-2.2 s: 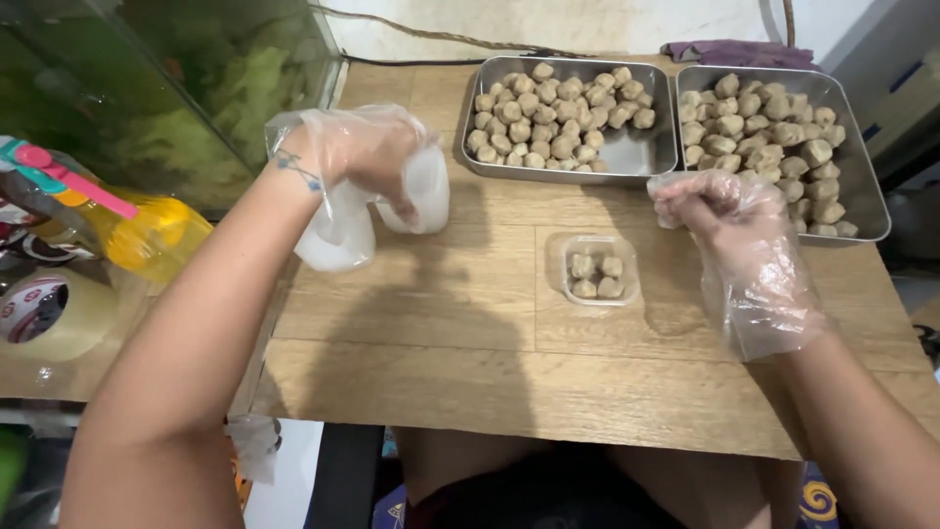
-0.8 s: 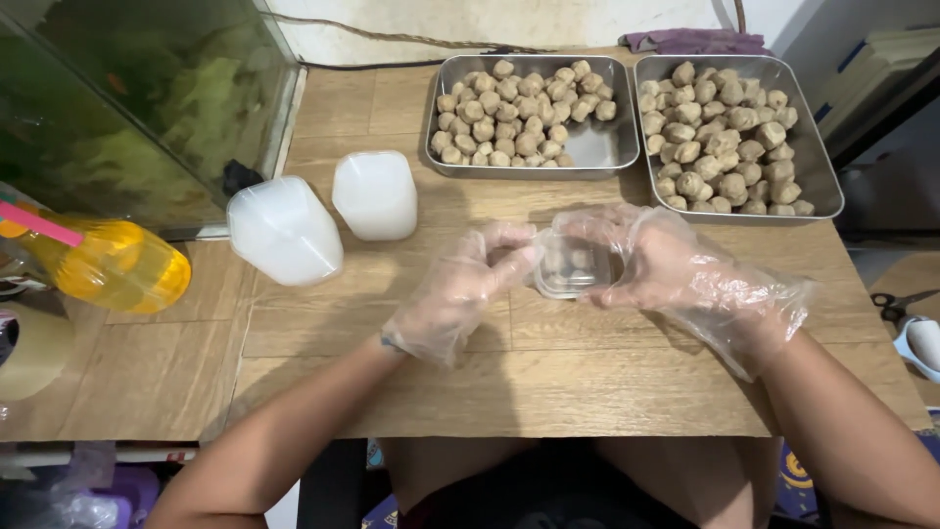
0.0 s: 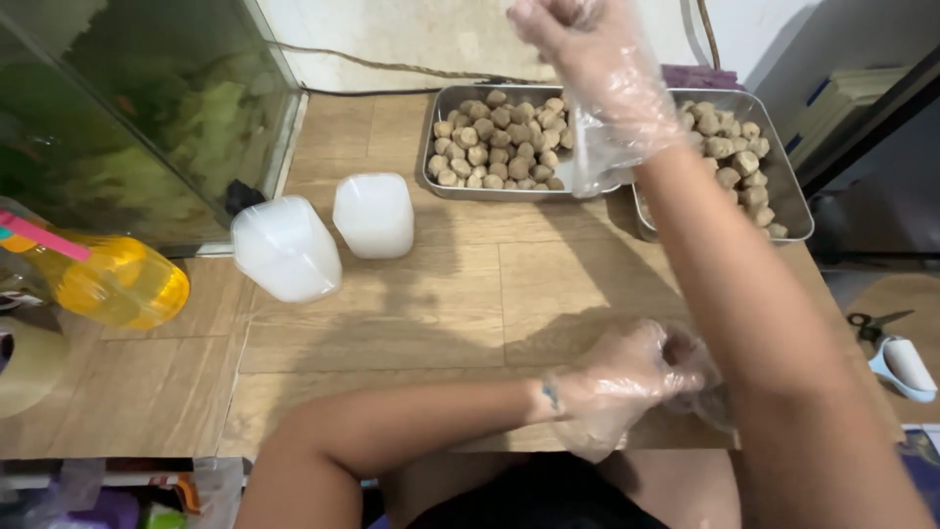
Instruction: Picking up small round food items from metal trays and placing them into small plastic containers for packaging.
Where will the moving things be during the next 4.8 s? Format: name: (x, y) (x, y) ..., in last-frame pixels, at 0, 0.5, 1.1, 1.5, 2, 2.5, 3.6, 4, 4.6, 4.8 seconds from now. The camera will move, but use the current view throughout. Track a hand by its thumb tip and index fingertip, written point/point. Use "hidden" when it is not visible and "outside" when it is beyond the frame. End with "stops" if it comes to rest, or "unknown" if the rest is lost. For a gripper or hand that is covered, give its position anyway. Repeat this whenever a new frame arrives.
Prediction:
small clear plastic container: hidden (286, 241) (280, 236) (303, 192) (576, 296) (576, 289) (577, 291) (572, 288) stops
beige meatball: hidden hidden hidden hidden hidden hidden hidden hidden (574, 209) (560, 282)
left hand: (704, 383)/(696, 365) (337, 276)/(350, 197) (268, 283)/(286, 204) (336, 240)/(376, 197) (568, 339)/(590, 255) (615, 311)/(556, 255) (567, 337)/(568, 295) (570, 336)/(570, 294) (507, 268)/(532, 251) (493, 255)/(502, 203)
right hand: (508, 21)/(513, 30) (568, 140)/(561, 142) (603, 203)/(594, 201) (588, 169)/(565, 167) (567, 179)/(566, 170) (595, 317)/(590, 321) (610, 264)/(589, 254) (534, 200)/(532, 191) (572, 232)/(549, 231) (583, 281)/(552, 278)

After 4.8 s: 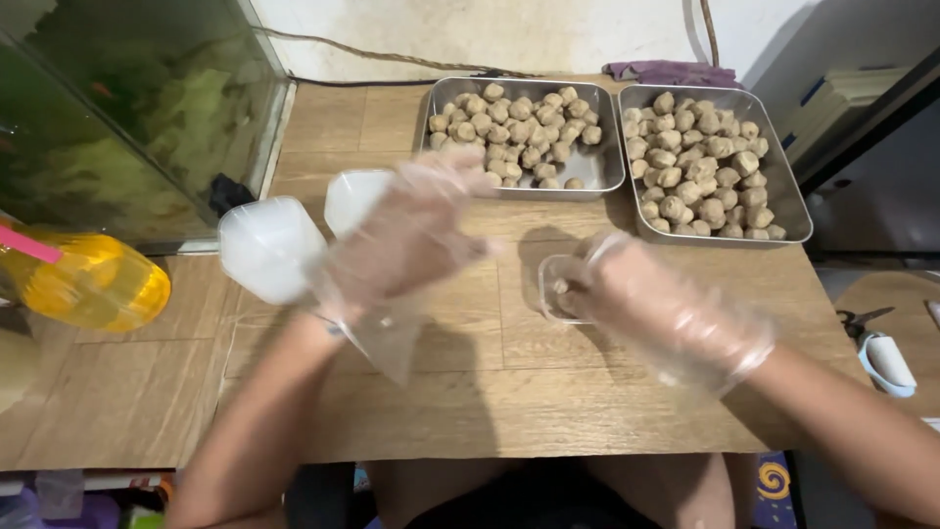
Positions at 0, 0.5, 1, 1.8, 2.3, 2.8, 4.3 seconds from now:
clear plastic lid: hidden (368, 207) (368, 207) (401, 135) (604, 256) (593, 270) hidden
beige meatball: (561, 287) (560, 306) (560, 306) (560, 306) hidden hidden hidden
beige meatball: hidden hidden (533, 181) (565, 287) hidden hidden hidden
left hand: (494, 259)/(504, 205) (356, 258)/(340, 205) (368, 252)/(355, 198) (433, 207)/(426, 82) (611, 312)/(601, 223) (590, 294)/(574, 225) (292, 292)/(301, 182)
right hand: (587, 287)/(555, 284) (537, 182)/(536, 177) (541, 200)/(540, 194) (588, 269)/(600, 274) (603, 315)/(572, 204) (609, 328)/(567, 242) (560, 198)/(602, 249)

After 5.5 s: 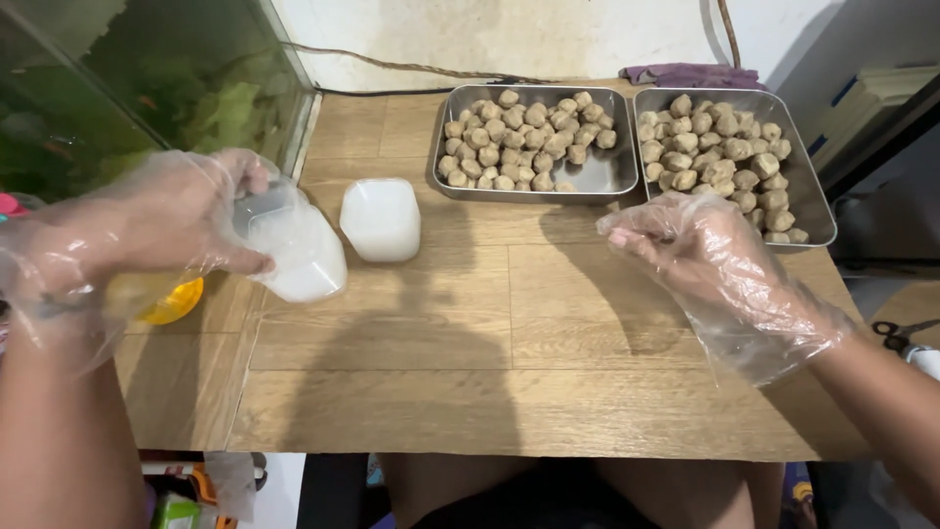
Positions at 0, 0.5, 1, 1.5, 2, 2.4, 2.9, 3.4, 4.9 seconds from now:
small clear plastic container: (273, 223) (424, 274) (596, 333) (589, 322) (589, 321) (590, 322) (589, 321) (559, 282) (555, 272)
left hand: (261, 272)/(260, 197) (449, 305)/(471, 254) (588, 379)/(583, 287) (590, 366)/(598, 270) (593, 375)/(600, 274) (590, 375)/(598, 274) (588, 367)/(596, 270) (570, 336)/(567, 245) (539, 260)/(548, 247)
right hand: (617, 238)/(689, 288) (613, 227)/(685, 294) (623, 228)/(684, 288) (619, 236)/(696, 291) (607, 241)/(626, 257) (599, 222)/(639, 254) (610, 232)/(662, 270) (549, 179)/(549, 174) (563, 237)/(566, 251)

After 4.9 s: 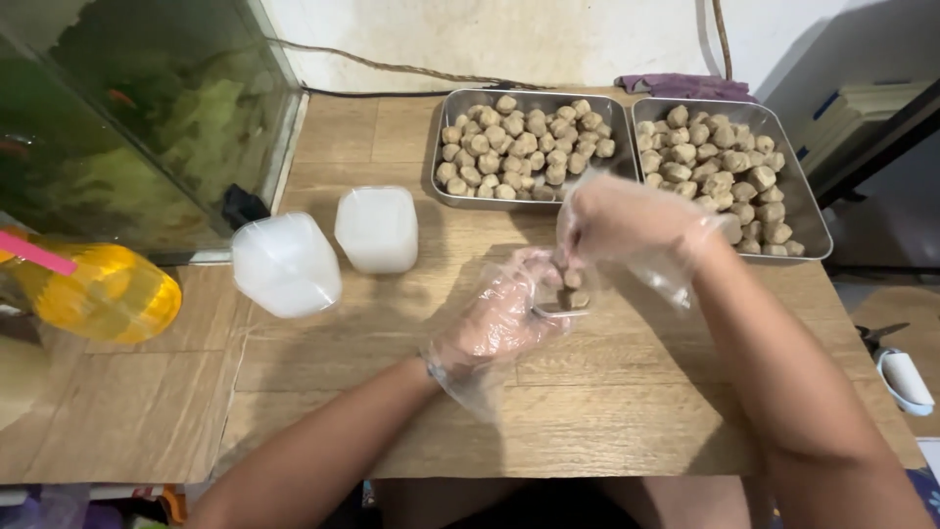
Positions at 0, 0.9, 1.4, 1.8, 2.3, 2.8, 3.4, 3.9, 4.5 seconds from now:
small clear plastic container: (562, 287) (559, 289) (563, 285) (564, 286) (567, 288) (576, 293) (576, 293) (583, 290) (695, 376)
clear plastic lid: hidden hidden hidden hidden hidden (382, 230) (524, 184) (585, 275) (694, 363)
pair of beige meatballs: (576, 288) (576, 288) (576, 288) (576, 288) (576, 288) (576, 288) (576, 288) (584, 289) (694, 373)
beige meatball: hidden hidden hidden (574, 163) (563, 304) (563, 304) (563, 304) (570, 302) hidden
left hand: (548, 275)/(556, 261) (572, 323)/(564, 272) (570, 321)/(556, 283) (568, 320)/(553, 275) (564, 301)/(570, 265) (385, 289)/(370, 217) (569, 265)/(548, 129) (556, 264)/(540, 231) (688, 365)/(687, 350)
right hand: (578, 254)/(580, 267) (567, 272)/(556, 265) (541, 194)/(537, 189) (565, 188)/(568, 179) (574, 251)/(572, 278) (673, 226)/(661, 229) (652, 275)/(650, 182) (579, 336)/(553, 251) (586, 139)/(584, 142)

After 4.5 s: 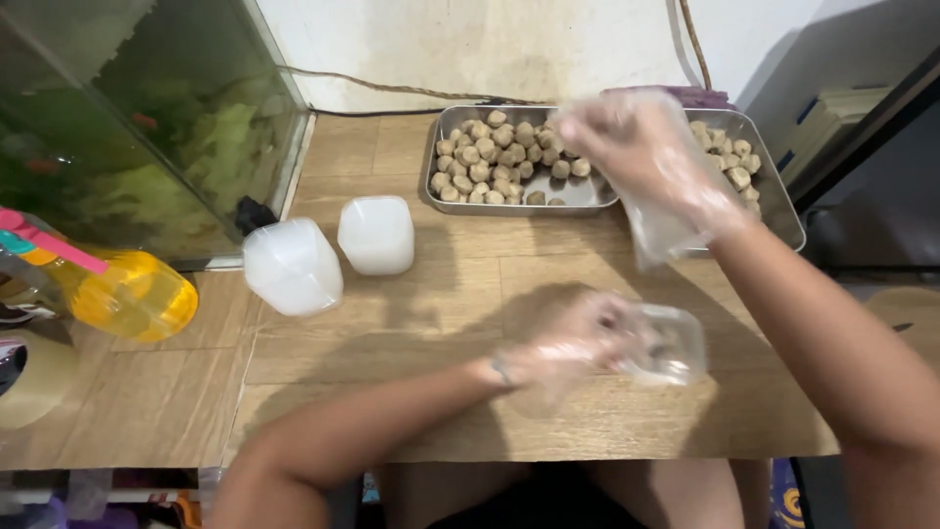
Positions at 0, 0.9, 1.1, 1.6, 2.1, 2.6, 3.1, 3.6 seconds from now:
small clear plastic container: hidden (286, 256) (287, 255) (267, 235) (554, 315) (558, 294) (556, 289) (560, 286)
pair of beige meatballs: hidden hidden hidden hidden hidden (538, 194) (551, 267) (558, 288)
left hand: (653, 340)/(655, 329) (290, 304)/(299, 233) (284, 303)/(300, 241) (263, 287)/(283, 220) (551, 356)/(564, 266) (563, 342)/(563, 251) (583, 339)/(567, 257) (558, 315)/(558, 243)
right hand: (549, 136)/(550, 140) (574, 192)/(578, 216) (581, 213)/(582, 241) (607, 236)/(599, 240) (567, 198)/(561, 191) (525, 212)/(528, 210) (532, 254)/(541, 257) (564, 265)/(552, 265)

